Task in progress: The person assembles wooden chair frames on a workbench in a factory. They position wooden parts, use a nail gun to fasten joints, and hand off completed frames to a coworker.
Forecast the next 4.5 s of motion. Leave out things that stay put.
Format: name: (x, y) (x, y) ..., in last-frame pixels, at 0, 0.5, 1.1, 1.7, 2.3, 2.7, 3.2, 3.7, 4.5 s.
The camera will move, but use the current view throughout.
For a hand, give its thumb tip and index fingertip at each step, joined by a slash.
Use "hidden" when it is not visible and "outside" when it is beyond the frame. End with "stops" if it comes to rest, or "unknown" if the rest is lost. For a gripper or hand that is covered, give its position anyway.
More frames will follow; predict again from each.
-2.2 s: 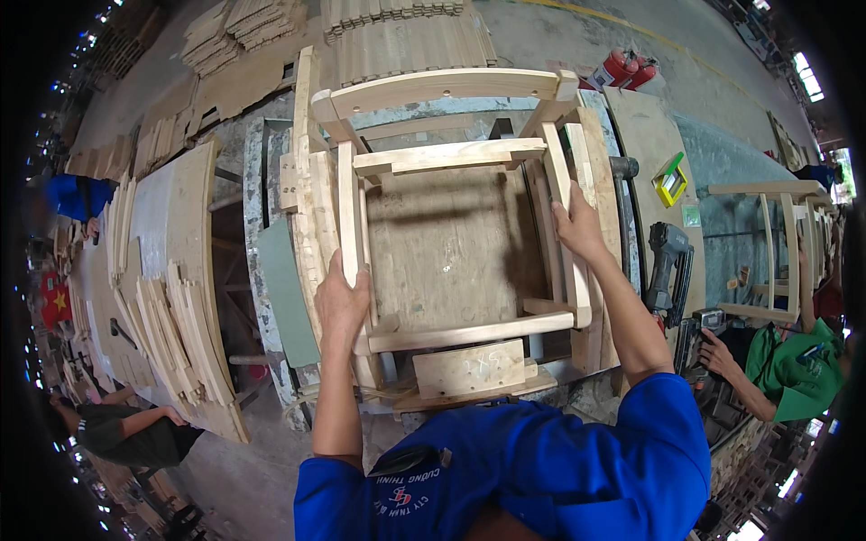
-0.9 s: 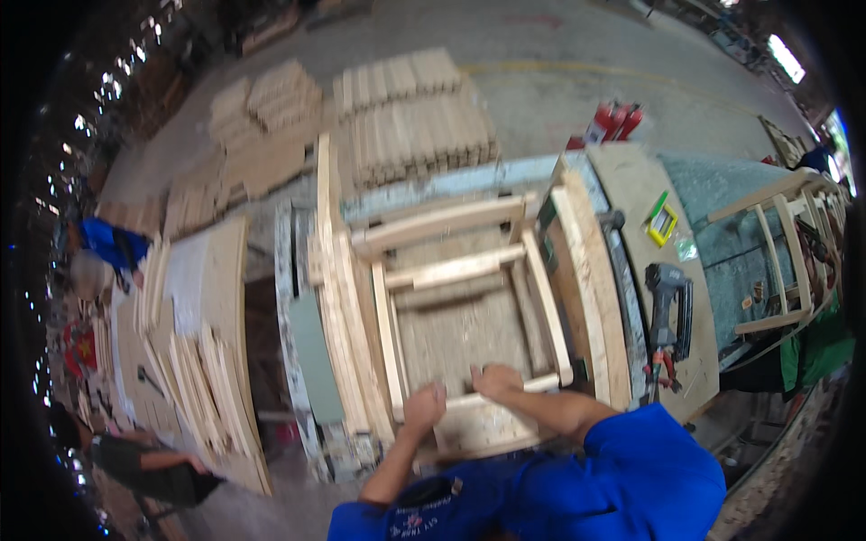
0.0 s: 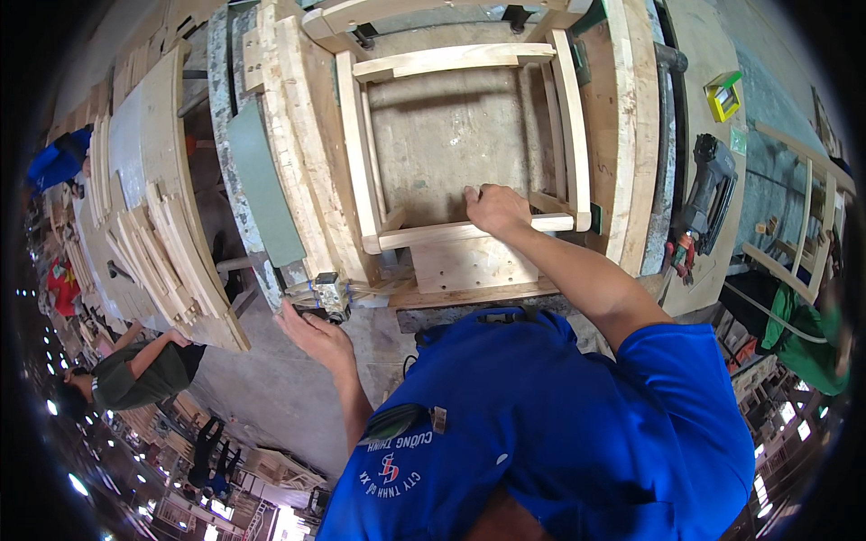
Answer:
wooden chair frame: (463, 124) (461, 130) (462, 120) (470, 113) (451, 118) (459, 118) (467, 110) (466, 103) (466, 118)
gray pneumatic nail gun: (708, 187) (708, 187) (708, 187) (708, 187) (708, 187) (708, 187) (708, 187) (718, 194) (594, 196)
black hammer: (673, 101) (673, 101) (673, 101) (688, 90) hidden hidden (658, 76) (661, 91) (661, 91)
black valve lever: (314, 312) (328, 314) (330, 331) stops
left hand: (307, 314)/(285, 300) (308, 313)/(290, 295) (388, 209)/(377, 192) (445, 190)/(433, 189) (442, 193)/(433, 195) (441, 193)/(431, 194) (438, 199)/(429, 196) (436, 194)/(427, 193) (618, 230)/(624, 232)
right hand: (472, 191)/(487, 205) (469, 193)/(483, 209) (572, 123)/(570, 118) (684, 100)/(680, 110) unknown

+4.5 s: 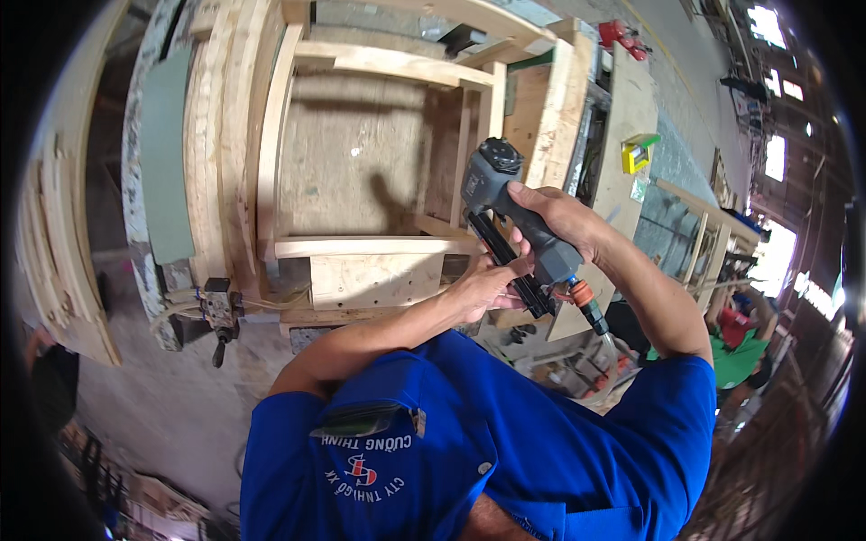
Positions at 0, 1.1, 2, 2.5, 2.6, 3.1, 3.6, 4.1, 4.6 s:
gray pneumatic nail gun: (517, 223) (501, 210) (532, 122) (536, 111) (533, 108) (405, 82) (328, 38) (355, 53) (397, 87)
left hand: (531, 257)/(532, 258) (523, 247)/(532, 251) (499, 136)/(488, 108) (491, 97)/(508, 59) (490, 94)/(506, 57) (395, 76)/(381, 55) (261, 48)/(288, 26) (327, 83)/(333, 75) (344, 113)/(360, 117)
right hand: (513, 184)/(509, 219) (469, 174)/(484, 207) (522, 112)/(520, 124) (522, 104)/(526, 100) (521, 101)/(527, 94) (425, 120)/(428, 74) (355, 72)/(344, 27) (326, 57)/(332, 64) (395, 40)/(366, 76)

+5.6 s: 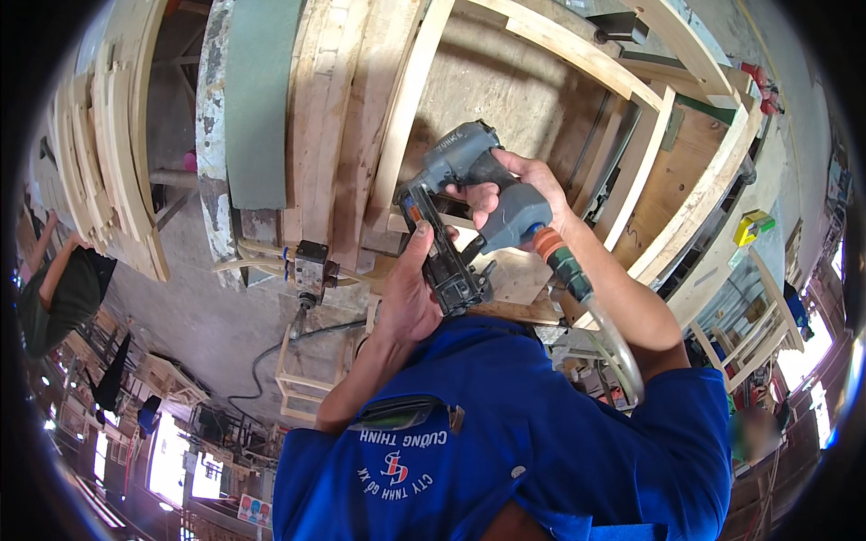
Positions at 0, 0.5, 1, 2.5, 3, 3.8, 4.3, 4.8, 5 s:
wooden chair frame: (528, 128) (528, 128) (528, 128) (548, 101) (656, 154) outside outside (728, 477) (742, 444)
gray pneumatic nail gun: (467, 203) (569, 253) (688, 305) stops
black valve lever: (298, 325) (298, 325) (283, 280) hidden hidden hidden hidden hidden hidden
left hand: (419, 230)/(452, 234) (403, 275)/(403, 259) (286, 258)/(259, 242) (462, 112)/(490, 68) (396, 175)/(455, 1) unknown
right hand: (492, 155)/(454, 188) (613, 227)/(569, 246) (688, 304)/(704, 299) (581, 201)/(591, 182) (640, 293)/(655, 270) outside outside (684, 483)/(683, 481) (698, 452)/(697, 451)

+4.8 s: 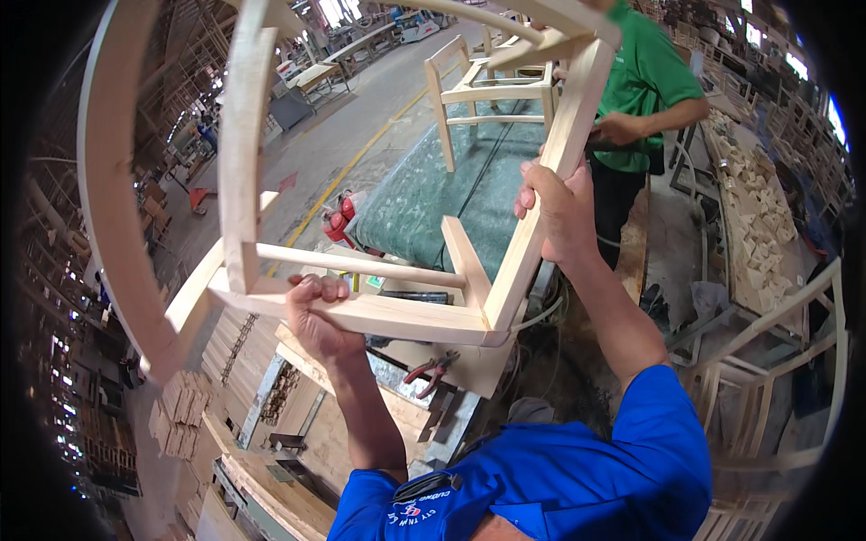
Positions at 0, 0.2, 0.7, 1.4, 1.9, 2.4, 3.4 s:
wooden chair frame: (365, 169) (404, 142) (446, 126) (467, 130) (470, 131) (470, 131) hidden
left hand: (306, 284)/(298, 279) (351, 232)/(347, 235) (404, 177)/(403, 183) (400, 274)/(401, 279) (361, 358)/(364, 355) (425, 486)/(425, 480) outside
right hand: (525, 167)/(543, 154) (528, 152)/(542, 142) (523, 144)/(533, 140) (508, 123)/(521, 128) (543, 180)/(542, 187) (513, 338)/(513, 341) (377, 415)/(363, 404)

